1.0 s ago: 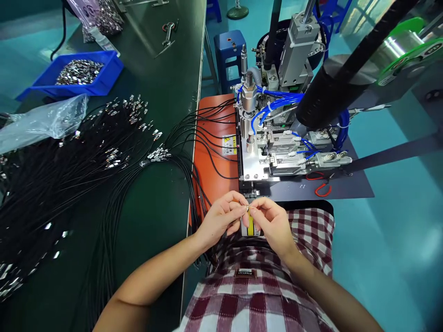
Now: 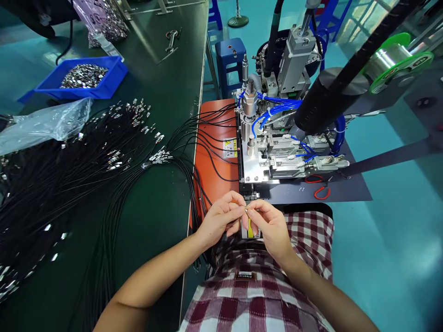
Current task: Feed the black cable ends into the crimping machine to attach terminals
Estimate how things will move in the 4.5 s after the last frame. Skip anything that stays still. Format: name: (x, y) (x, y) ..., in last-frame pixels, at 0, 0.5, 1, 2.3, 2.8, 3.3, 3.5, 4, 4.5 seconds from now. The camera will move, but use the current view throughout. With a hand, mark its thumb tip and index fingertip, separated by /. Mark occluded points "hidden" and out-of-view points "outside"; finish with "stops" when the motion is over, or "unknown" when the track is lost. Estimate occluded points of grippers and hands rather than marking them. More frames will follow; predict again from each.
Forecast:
black cable with stripped wire ends: (246, 208) (248, 219) (248, 211) (247, 210) (246, 211) (245, 213) (251, 208) stops
left hand: (245, 207)/(242, 208) (252, 220)/(249, 221) (250, 209)/(246, 213) (250, 208)/(247, 210) (248, 214)/(244, 209) (248, 209)/(245, 208) (249, 206)/(249, 206) (249, 206)/(247, 208) (252, 209)/(247, 209)
right hand: (247, 209)/(247, 211) (254, 217)/(248, 221) (252, 213)/(252, 215) (243, 215)/(246, 222) unknown

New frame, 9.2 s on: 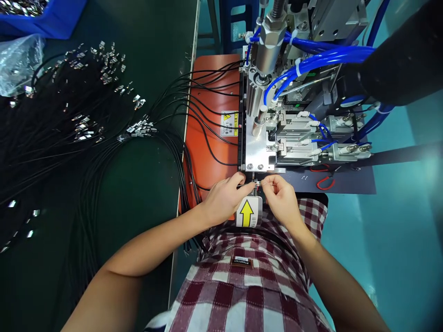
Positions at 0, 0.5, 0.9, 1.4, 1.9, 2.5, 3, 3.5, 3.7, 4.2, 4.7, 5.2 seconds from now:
right hand: (263, 181)/(263, 186) (258, 180)/(259, 184) (262, 181)/(262, 184) (266, 181)/(263, 185) (262, 180)/(262, 187) (265, 187)/(262, 185) (264, 191)/(257, 187) (265, 192)/(255, 187) (262, 190)/(256, 186) (266, 187)/(263, 189) stops

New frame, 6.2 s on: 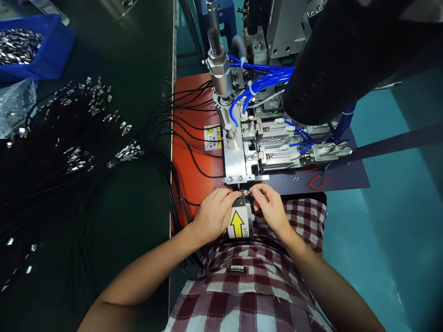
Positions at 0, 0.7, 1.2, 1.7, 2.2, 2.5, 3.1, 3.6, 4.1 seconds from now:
black cable with stripped wire ends: (193, 204) (192, 205) (192, 206) (193, 204) (193, 205) (195, 203) (220, 196) (217, 184) hidden
left hand: (230, 202)/(242, 195) (234, 204)/(242, 195) (233, 205)/(241, 195) (232, 204)/(242, 195) (234, 205)/(242, 195) (233, 204)/(243, 194) (209, 216)/(216, 196) (209, 203)/(212, 183) (186, 208)/(194, 207)
right hand: (253, 189)/(252, 193) (252, 187)/(250, 195) (251, 189)/(253, 198) (254, 188)/(252, 195) (249, 189)/(250, 195) (249, 188)/(249, 196) (249, 189)/(249, 194) (278, 200)/(273, 202) (294, 203)/(291, 204)

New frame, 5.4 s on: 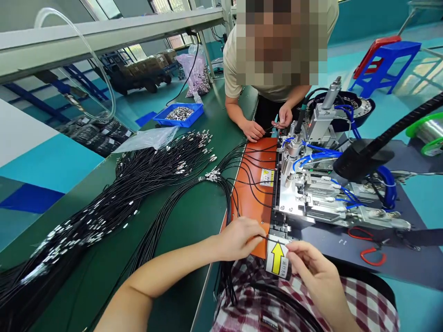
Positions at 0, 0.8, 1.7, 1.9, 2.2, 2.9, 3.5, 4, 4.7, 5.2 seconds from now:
black cable with stripped wire ends: (266, 237) (281, 244) (279, 235) (280, 237) (280, 237) (281, 237) (283, 243) (282, 237) (280, 233) (279, 234)
left hand: (264, 240)/(268, 240) (286, 249)/(287, 253) (285, 237)/(287, 230) (284, 239)/(286, 231) (285, 240)/(286, 234) (285, 238)/(284, 234) (288, 246)/(283, 248) (286, 236)/(279, 242) (286, 232)/(279, 238) (285, 232)/(280, 232)
right hand: (288, 255)/(287, 250) (292, 247)/(292, 253) (288, 237)/(287, 244) (292, 237)/(292, 242) (291, 238)/(292, 242) (291, 236)/(290, 243) (289, 240)/(289, 249) (290, 235)/(288, 242) (287, 236)/(285, 240) (283, 237)/(283, 243)

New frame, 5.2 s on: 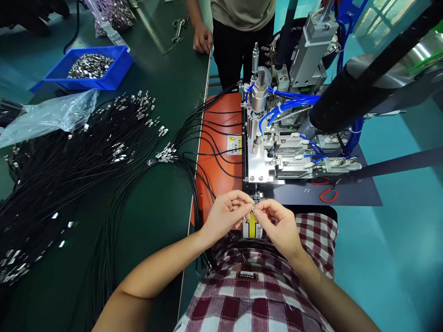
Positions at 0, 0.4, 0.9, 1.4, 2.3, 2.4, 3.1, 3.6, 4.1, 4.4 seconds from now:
right hand: (255, 208)/(256, 214) (251, 212)/(251, 217) (254, 204)/(255, 209) (249, 211)/(250, 217) (252, 206)/(254, 209) (251, 206)/(254, 210) (258, 203)/(257, 204) (257, 208)/(255, 211) stops

